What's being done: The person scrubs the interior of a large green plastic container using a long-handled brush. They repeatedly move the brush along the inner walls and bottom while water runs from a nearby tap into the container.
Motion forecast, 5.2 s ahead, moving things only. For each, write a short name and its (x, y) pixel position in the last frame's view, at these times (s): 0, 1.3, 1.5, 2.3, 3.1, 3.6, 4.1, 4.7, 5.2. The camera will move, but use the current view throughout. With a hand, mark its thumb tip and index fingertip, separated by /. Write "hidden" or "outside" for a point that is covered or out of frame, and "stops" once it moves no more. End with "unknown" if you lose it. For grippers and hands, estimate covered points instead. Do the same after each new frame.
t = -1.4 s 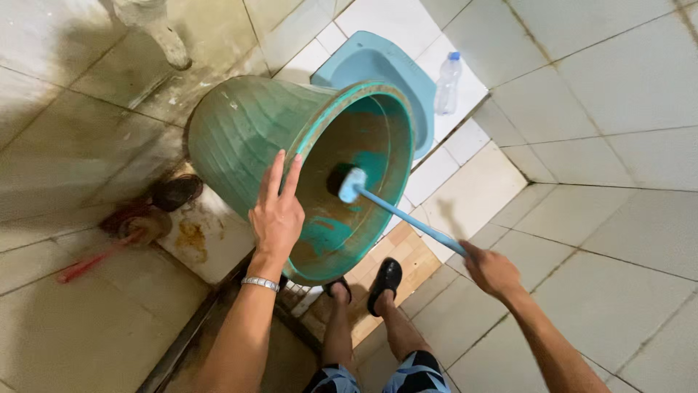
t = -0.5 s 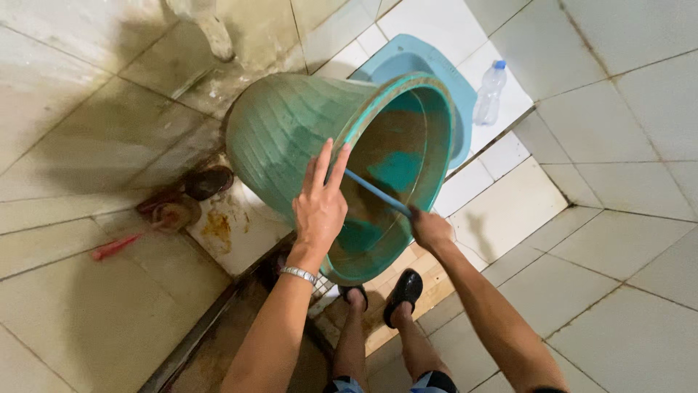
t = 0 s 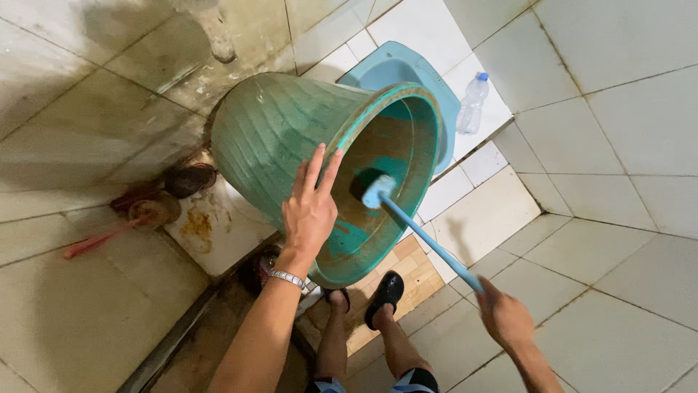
long-handled blue scrub brush: (423, 235) (374, 216) (347, 193) (395, 233) (427, 252) (368, 198) (379, 212) (373, 206) (389, 203)
left hand: (316, 192)/(338, 150) (304, 199)/(323, 161) (305, 197)/(325, 161) (304, 198)/(322, 158) (307, 193)/(326, 153) stops
right hand: (477, 293)/(480, 277) (414, 257)/(418, 246) (373, 212)/(378, 209) (443, 289)/(446, 276) (483, 317)/(486, 302) (407, 234)/(410, 230) (425, 256)/(426, 249) (413, 249)/(414, 243) (439, 241)/(442, 231)

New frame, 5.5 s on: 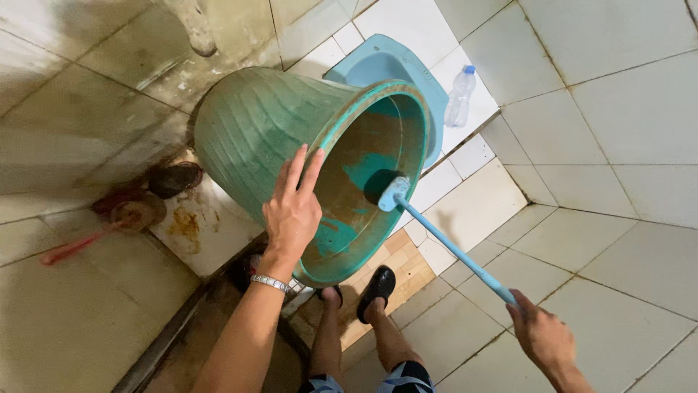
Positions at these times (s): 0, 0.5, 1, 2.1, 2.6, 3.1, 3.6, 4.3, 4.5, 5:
large green plastic bucket: (313, 166) (325, 165) (325, 162) (334, 153) (339, 147) (339, 149) (330, 152) (341, 151) (336, 153) (344, 145)
long-handled blue scrub brush: (447, 243) (350, 179) (435, 220) (449, 200) (386, 166) (387, 169) (434, 193) (409, 173) (468, 213) (372, 153)
left hand: (300, 190)/(319, 150) (310, 184)/(329, 142) (312, 184)/(331, 141) (322, 178)/(339, 134) (331, 170)/(348, 125) (328, 171)/(345, 129) (328, 173)/(342, 127) (327, 172)/(342, 129) (324, 174)/(339, 129) (332, 166)/(347, 123)
right hand: (509, 307)/(513, 290) (377, 198)/(381, 193) (494, 276)/(497, 262) (508, 248)/(512, 234) (432, 200)/(434, 193) (432, 198)/(436, 196) (485, 238)/(494, 236) (459, 208)/(465, 207) (519, 260)/(531, 257) (402, 175)/(413, 179)

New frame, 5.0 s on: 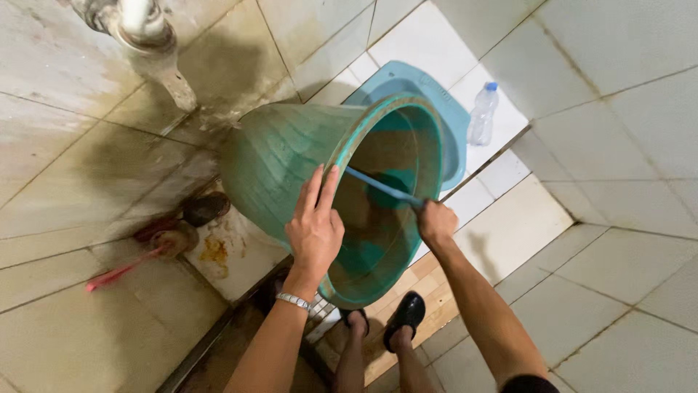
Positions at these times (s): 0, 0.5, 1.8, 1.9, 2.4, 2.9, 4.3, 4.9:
large green plastic bucket: (334, 189) (331, 194) (326, 200) (326, 200) (332, 205) (324, 210) (337, 203) (337, 198)
long-handled blue scrub brush: (381, 186) (447, 220) (474, 243) (473, 241) (369, 188) (482, 254) (439, 224) (398, 197)
left hand: (324, 209)/(334, 168) (323, 212)/(331, 171) (313, 219)/(321, 178) (312, 219)/(321, 179) (318, 216)/(324, 176) (295, 230)/(304, 193) (314, 222)/(322, 182) (317, 216)/(325, 177)
right hand: (413, 207)/(425, 211) (504, 264)/(520, 263) (535, 299)/(551, 294) (533, 297)/(549, 291) (396, 202)/(407, 205) (546, 313)/(562, 308) (494, 271)/(507, 265) (444, 229)/(453, 230)

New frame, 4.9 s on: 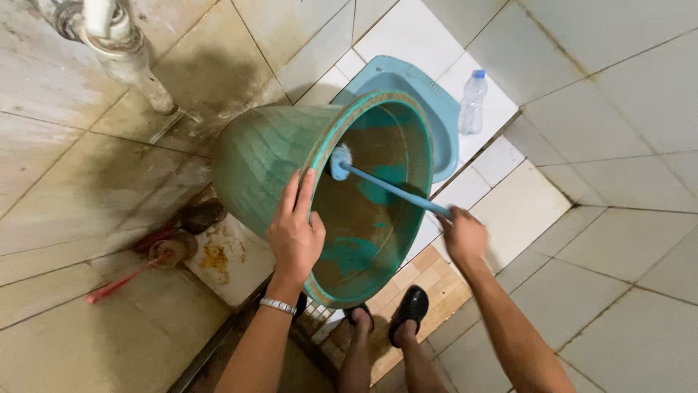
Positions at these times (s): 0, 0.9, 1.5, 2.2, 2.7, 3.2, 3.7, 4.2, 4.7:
large green plastic bucket: (325, 190) (318, 184) (313, 182) (321, 178) (302, 184) (312, 181) (303, 186) (317, 182) (327, 182)
long-handled blue scrub brush: (390, 188) (362, 179) (488, 200) (364, 173) (469, 211) (356, 183) (474, 233) (369, 197) (413, 222)
right hand: (438, 215)/(448, 216) (389, 191)/(405, 192) (563, 243)/(581, 238) (394, 187)/(407, 190) (539, 254)/(554, 250) (373, 191)/(386, 192) (542, 273)/(557, 270) (402, 211)/(412, 216) (467, 250)/(481, 261)

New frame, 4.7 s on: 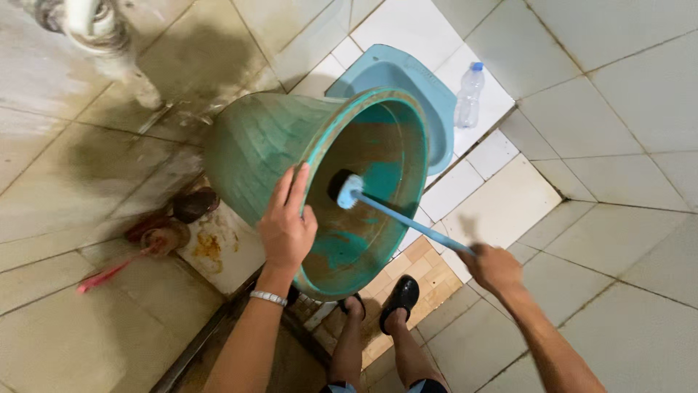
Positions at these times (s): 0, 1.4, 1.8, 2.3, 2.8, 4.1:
large green plastic bucket: (320, 183) (367, 181) (366, 185) (337, 183) (312, 187) (297, 188)
long-handled blue scrub brush: (405, 221) (457, 246) (377, 209) (371, 216) (396, 228) (367, 216)
left hand: (298, 203)/(303, 166) (315, 202)/(322, 161) (317, 203)/(323, 161) (314, 195)/(319, 157) (308, 199)/(310, 159) (302, 201)/(303, 161)
right hand: (456, 250)/(470, 260) (520, 300)/(517, 280) (419, 243)/(405, 223) (422, 249)/(412, 235) (460, 275)/(455, 258) (400, 237)/(398, 225)

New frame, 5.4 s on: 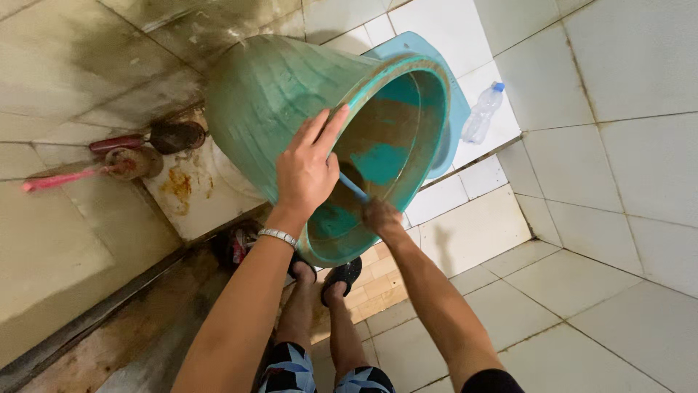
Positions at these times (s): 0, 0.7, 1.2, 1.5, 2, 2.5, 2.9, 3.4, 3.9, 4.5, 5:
long-handled blue scrub brush: (351, 186) (433, 239) (350, 189) (362, 186) (381, 160) (331, 224) (350, 221) (378, 180) (329, 234) (406, 175) (346, 239)
left hand: (325, 153)/(343, 108) (328, 151)/(346, 105) (319, 154)/(337, 111) (314, 158)/(329, 114) (316, 159)/(332, 113) (318, 160)/(333, 115) (316, 160)/(333, 114) (319, 158)/(333, 113) (318, 157)/(331, 113) (329, 154)/(343, 106) (338, 152)/(362, 109)
right hand: (369, 207)/(372, 206) (488, 302)/(500, 311) (361, 202)/(371, 203) (396, 207)/(408, 215) (422, 198)/(436, 203) (354, 242)/(359, 258) (378, 247)/(390, 258) (416, 219)/(424, 220) (352, 256)/(359, 278) (447, 220)/(463, 224) (377, 269)/(387, 290)

